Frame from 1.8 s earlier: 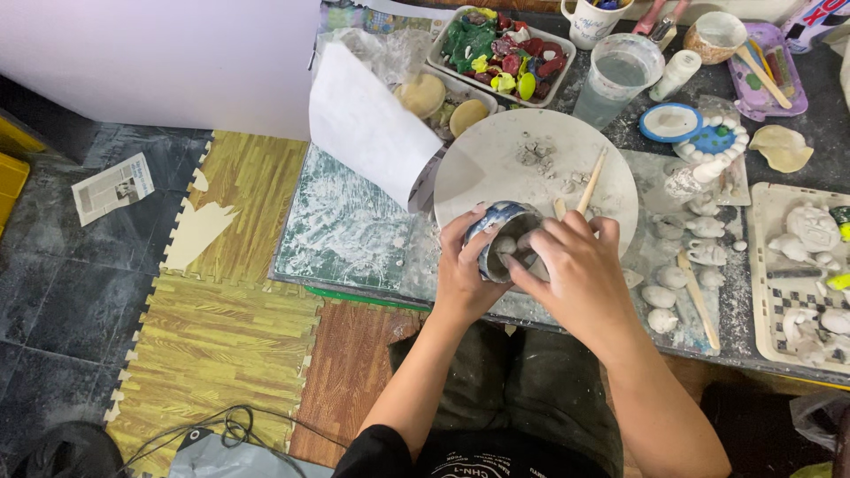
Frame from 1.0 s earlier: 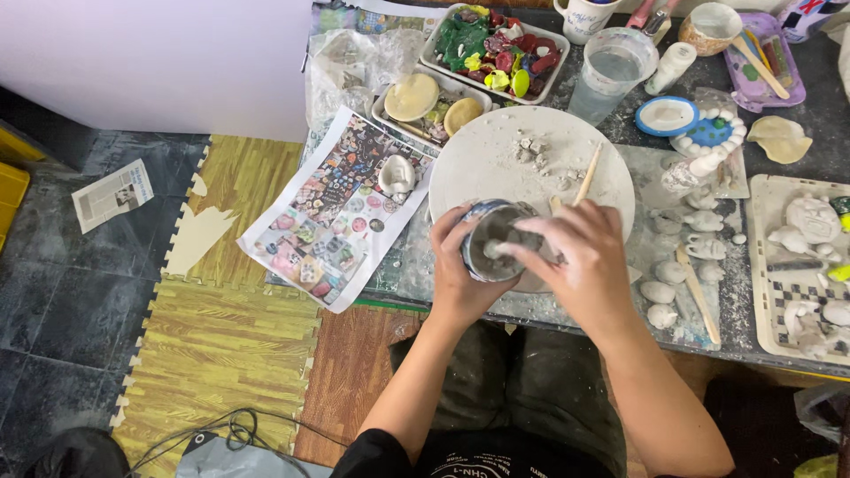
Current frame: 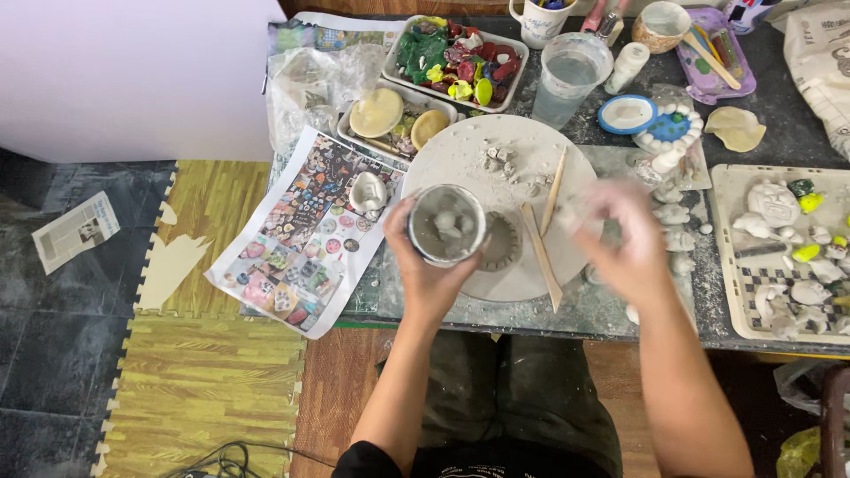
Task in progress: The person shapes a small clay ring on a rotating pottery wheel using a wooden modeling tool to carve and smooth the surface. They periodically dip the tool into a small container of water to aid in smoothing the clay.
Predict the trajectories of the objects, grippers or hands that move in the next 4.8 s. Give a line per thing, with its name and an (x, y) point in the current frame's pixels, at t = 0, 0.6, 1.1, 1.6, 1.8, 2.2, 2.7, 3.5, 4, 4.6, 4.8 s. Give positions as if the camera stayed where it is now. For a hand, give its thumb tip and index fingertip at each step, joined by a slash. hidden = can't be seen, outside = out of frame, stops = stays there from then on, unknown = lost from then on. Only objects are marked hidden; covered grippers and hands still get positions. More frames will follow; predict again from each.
blue and white ceramic cup: (446, 224) (436, 158) (464, 124) (493, 110) (494, 111) (497, 111) (499, 112) (427, 167) (426, 174) (427, 173) (501, 113)
clear plastic water pitcher: (568, 80) (574, 74) (585, 29) (560, 62) (561, 65) (557, 70) (568, 67) (589, 74) stops
left hand: (482, 247)/(409, 201) (473, 189)/(405, 139) (493, 161)/(437, 99) (519, 148)/(469, 82) (521, 148)/(474, 82) (522, 147)/(476, 80) (525, 147)/(472, 86) (459, 199)/(417, 157) (461, 199)/(404, 153) (454, 209)/(400, 167) (431, 225)/(397, 199)
right hand: (566, 226)/(580, 205) (553, 81)/(601, 47) (567, 62)/outside (558, 114)/(576, 18) (560, 116)/(576, 20) (559, 116)/(576, 26) (555, 99)/(591, 29) (561, 88)/(625, 41) (519, 128)/(522, 105) (542, 170)/(544, 136) (623, 210)/(633, 176)

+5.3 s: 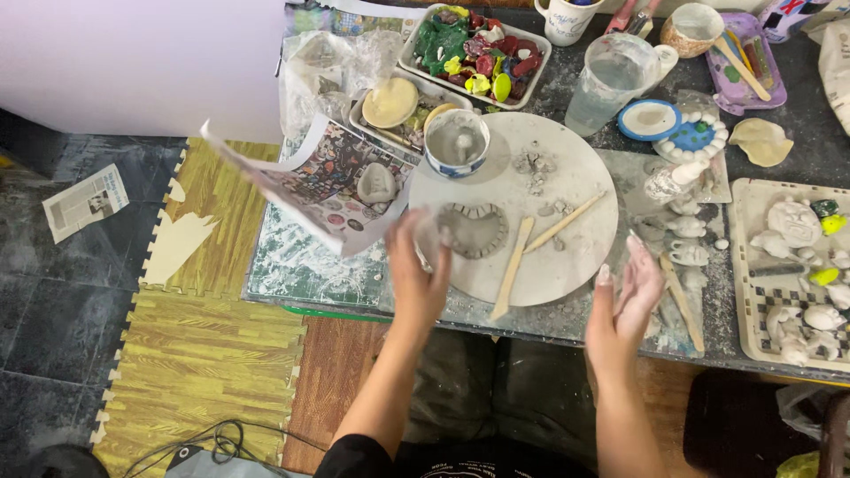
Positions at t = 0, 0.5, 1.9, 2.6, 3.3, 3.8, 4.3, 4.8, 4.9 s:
pointed wooden modeling tool: (564, 222) (564, 222) (538, 279) (554, 254) (581, 206) (560, 248) (586, 237) (569, 243) (579, 232)
pile of gray clay scraps: (535, 167) (535, 167) (535, 167) (535, 167) (563, 194) stops
left hand: (446, 240)/(421, 210) (472, 277)/(472, 251) (476, 269)/(477, 239) (473, 269)/(476, 240) (469, 270)/(472, 243) stops
right hand: (602, 272)/(639, 245) (586, 253)/(594, 218) (555, 297)/(553, 284) (584, 272)/(580, 260) (604, 233)/(602, 220) (590, 277)/(586, 263) (617, 267)/(614, 253) (593, 269)/(590, 258) (598, 252)/(594, 243)

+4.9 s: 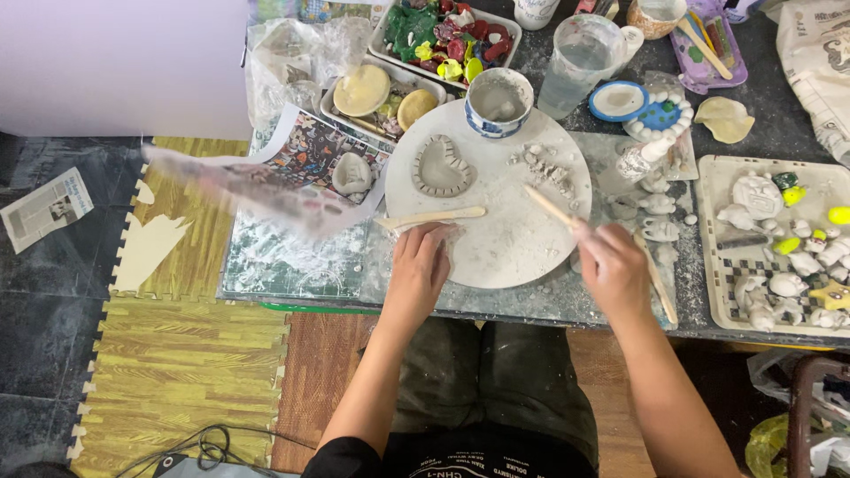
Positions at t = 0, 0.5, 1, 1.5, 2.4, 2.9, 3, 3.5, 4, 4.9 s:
pointed wooden modeling tool: (558, 214) (567, 182) (584, 189) (560, 165) stops
pile of gray clay scraps: (546, 171) (548, 180) (545, 214) (546, 217) (591, 225) (591, 221) (591, 220) (592, 216) (590, 225) (592, 216)
left hand: (445, 258)/(448, 229) (434, 248)/(434, 224) (555, 265)/(528, 173) (565, 248)/(547, 173) (600, 240)/(594, 197) (625, 235)/(602, 191) (636, 239)/(616, 198) (599, 225)/(565, 182) (599, 221)/(571, 184) (597, 235)/(564, 187)
right hand: (578, 232)/(573, 224) (587, 212)/(580, 200) (608, 209)/(603, 192) (583, 179)/(586, 168) (621, 208)/(599, 176) (617, 212)/(590, 181) (619, 213)/(590, 184) (609, 215)/(573, 185) (608, 214)/(579, 190) (617, 222)/(578, 196)

